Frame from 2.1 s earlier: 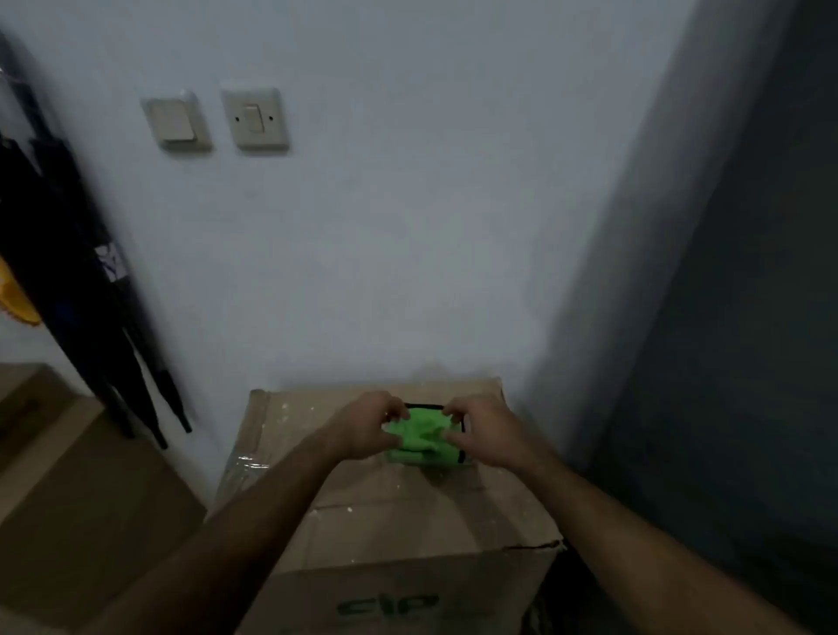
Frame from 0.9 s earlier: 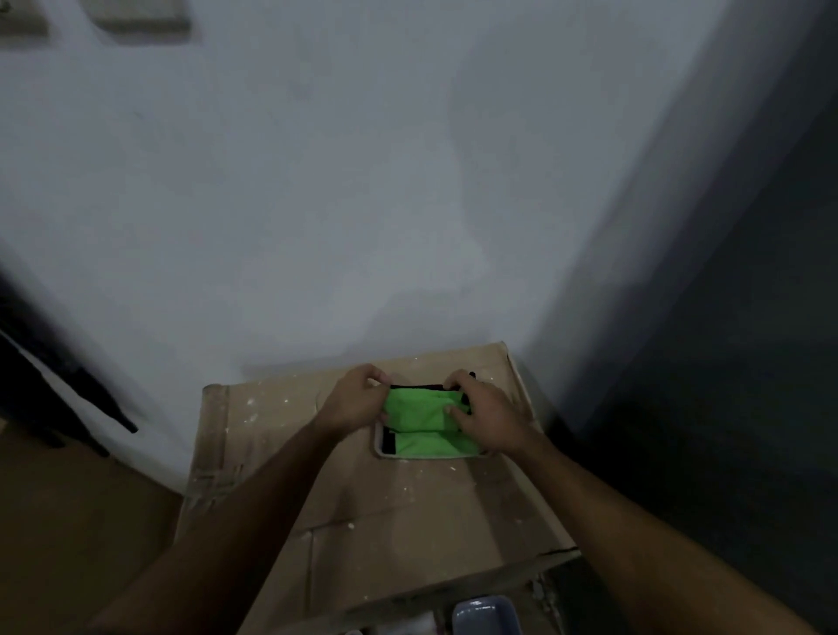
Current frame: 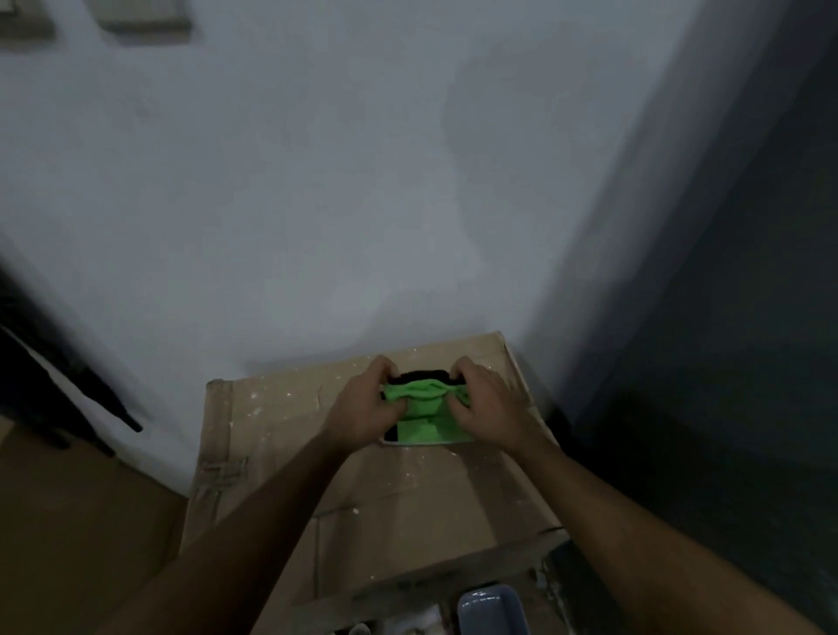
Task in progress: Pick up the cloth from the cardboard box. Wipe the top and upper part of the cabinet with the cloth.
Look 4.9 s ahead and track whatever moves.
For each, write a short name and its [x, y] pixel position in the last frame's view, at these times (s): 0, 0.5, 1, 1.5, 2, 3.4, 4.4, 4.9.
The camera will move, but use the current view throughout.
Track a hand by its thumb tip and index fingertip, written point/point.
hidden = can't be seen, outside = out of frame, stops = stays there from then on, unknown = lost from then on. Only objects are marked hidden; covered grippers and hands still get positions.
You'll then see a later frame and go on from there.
green microfiber cloth with black trim: [424, 394] [506, 380] outside hidden hidden hidden hidden hidden
left hand: [403, 402]/[395, 382] [498, 348]/[508, 333] outside unknown
right hand: [451, 398]/[453, 382] [515, 365]/[487, 348] outside unknown

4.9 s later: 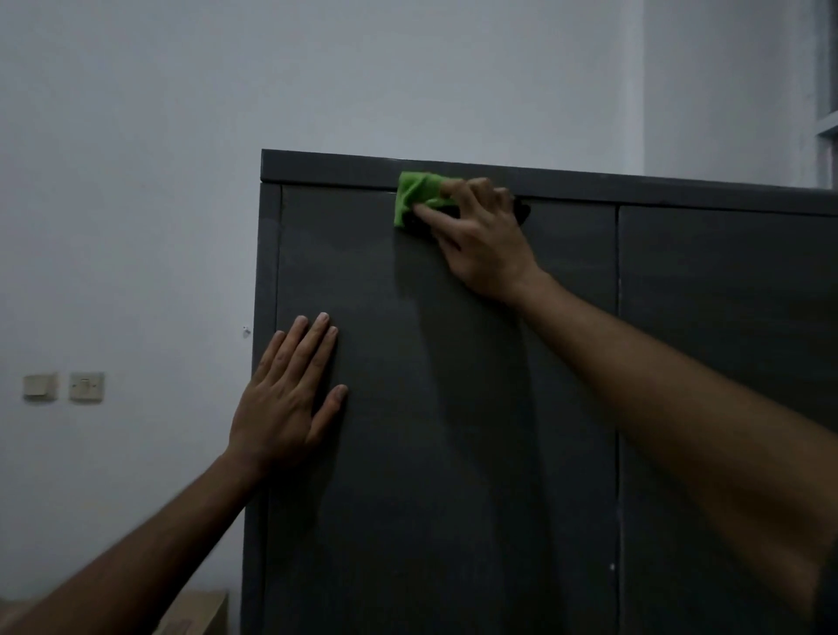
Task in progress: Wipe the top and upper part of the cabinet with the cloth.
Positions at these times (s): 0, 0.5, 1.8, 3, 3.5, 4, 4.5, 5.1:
green microfiber cloth with black trim: [443, 202] [479, 215] [599, 192] [621, 181] [665, 200] [664, 208] [714, 234] [730, 186]
left hand: [343, 382]/[328, 324] [344, 383]/[328, 324] [349, 383]/[333, 324] [392, 377]/[374, 330] [571, 359]/[549, 307] [570, 366]/[547, 309] stops
right hand: [441, 230]/[425, 206] [490, 238]/[483, 218] [602, 214]/[599, 194] [637, 207]/[621, 180] [637, 212]/[631, 211] [632, 228]/[632, 202] [695, 257]/[689, 234] [702, 201]/[699, 177]

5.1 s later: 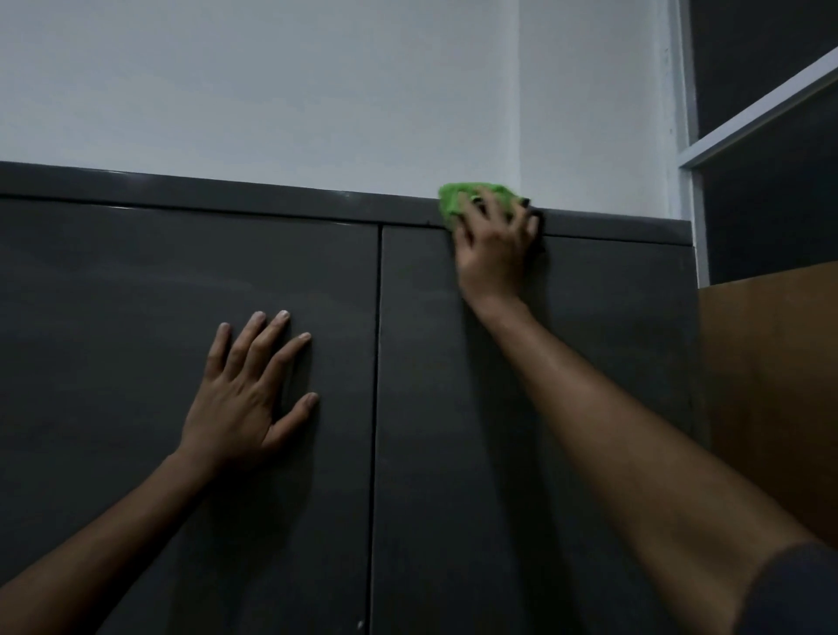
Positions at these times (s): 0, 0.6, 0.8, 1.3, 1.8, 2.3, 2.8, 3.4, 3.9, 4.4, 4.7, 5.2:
green microfiber cloth with black trim: [483, 207] [395, 236] [482, 203] [523, 211] [566, 230] [569, 243] [662, 231] [635, 268] [656, 304] [649, 297] [601, 319] [603, 275]
right hand: [456, 221]/[458, 197] [383, 264]/[374, 243] [459, 211]/[464, 192] [497, 223]/[500, 201] [542, 249]/[545, 226] [554, 269]/[550, 247] [646, 243]/[648, 226] [620, 288]/[620, 263] [642, 319]/[646, 296] [638, 304]/[649, 303] [593, 332]/[605, 316] [598, 282]/[607, 273]

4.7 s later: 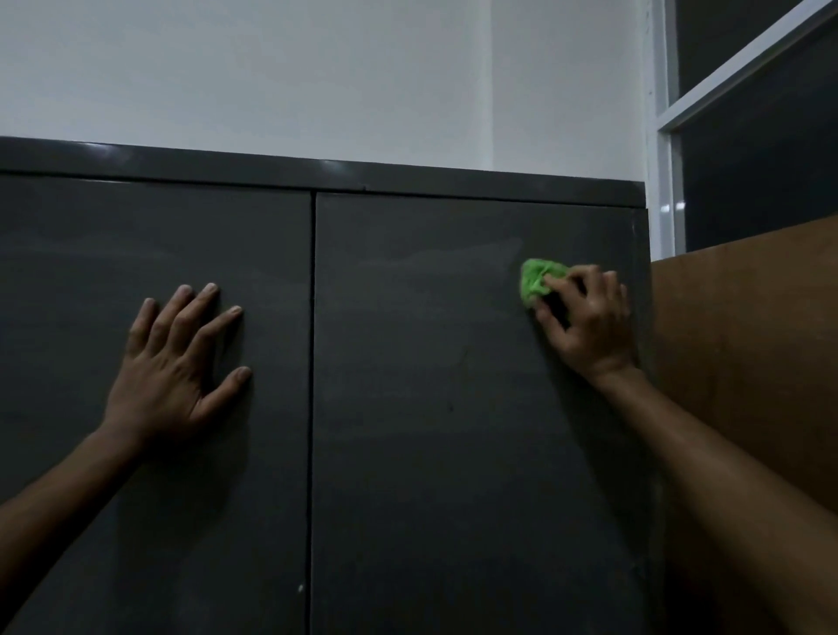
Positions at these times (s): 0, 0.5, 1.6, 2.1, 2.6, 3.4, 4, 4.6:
green microfiber cloth with black trim: [546, 285] [548, 240] [407, 249] [385, 220] [329, 267] [221, 261] [144, 260] [133, 208]
left hand: [249, 367]/[230, 304] [248, 365]/[231, 304] [245, 365]/[230, 304] [242, 369]/[228, 304] [185, 397]/[187, 331] [129, 419]/[134, 343] [60, 414]/[49, 348] [33, 440]/[18, 369]
right hand: [537, 299]/[551, 282] [541, 247]/[553, 238] [401, 265]/[410, 248] [372, 234]/[383, 221] [348, 281]/[319, 259] [232, 284]/[215, 259] [149, 294]/[136, 260] [128, 230]/[131, 201]

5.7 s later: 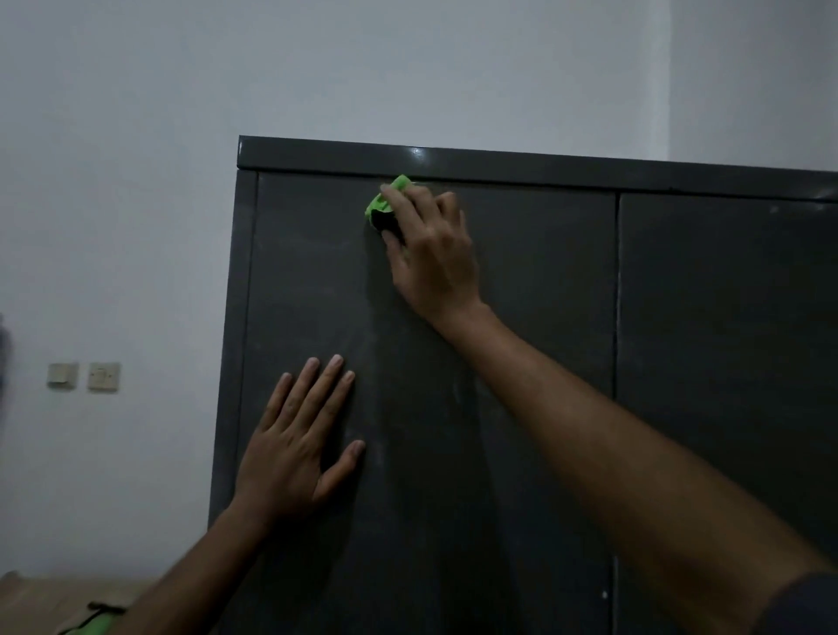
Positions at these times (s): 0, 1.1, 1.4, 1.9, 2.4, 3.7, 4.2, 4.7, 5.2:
green microfiber cloth with black trim: [390, 207] [254, 206] [257, 221] [257, 324] [388, 256] [245, 362] [290, 288] [351, 379] [477, 293]
left hand: [359, 438]/[343, 370] [359, 438]/[345, 371] [358, 439]/[345, 372] [357, 440]/[342, 375] [320, 477]/[301, 406] [309, 488]/[292, 417] stops
right hand: [390, 234]/[389, 198] [260, 233]/[239, 218] [264, 238]/[248, 221] [279, 342]/[251, 329] [405, 280]/[391, 260] [273, 380]/[236, 358] [318, 321]/[291, 298] [388, 393]/[353, 381] [500, 316]/[485, 293]

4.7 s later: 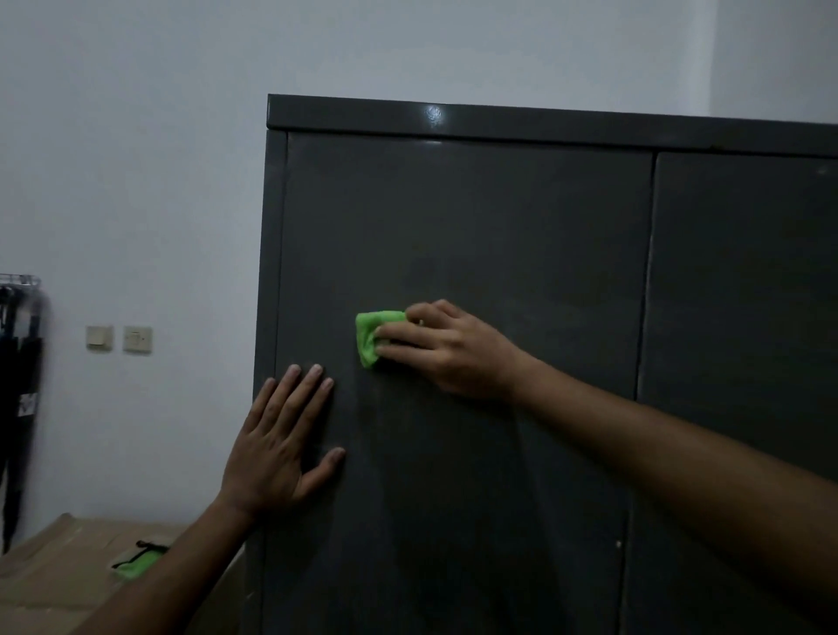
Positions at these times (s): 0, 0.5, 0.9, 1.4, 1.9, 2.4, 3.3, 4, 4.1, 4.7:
green microfiber cloth with black trim: [381, 338] [505, 255] [579, 240] [548, 297] [606, 303] [714, 253] [750, 295] outside [768, 353] outside
left hand: [340, 444]/[321, 376] [341, 444]/[324, 374] [342, 443]/[324, 373] [351, 442]/[328, 374] [517, 478]/[513, 421] [580, 484]/[584, 418] [581, 480]/[580, 414] [587, 483]/[577, 413] stops
right hand: [415, 352]/[383, 339] [528, 278]/[513, 254] [589, 269]/[582, 243] [564, 329]/[543, 307] [634, 327]/[614, 304] [717, 272]/[710, 253] [760, 327]/[743, 309] outside/[832, 294] [795, 378]/[774, 360] outside

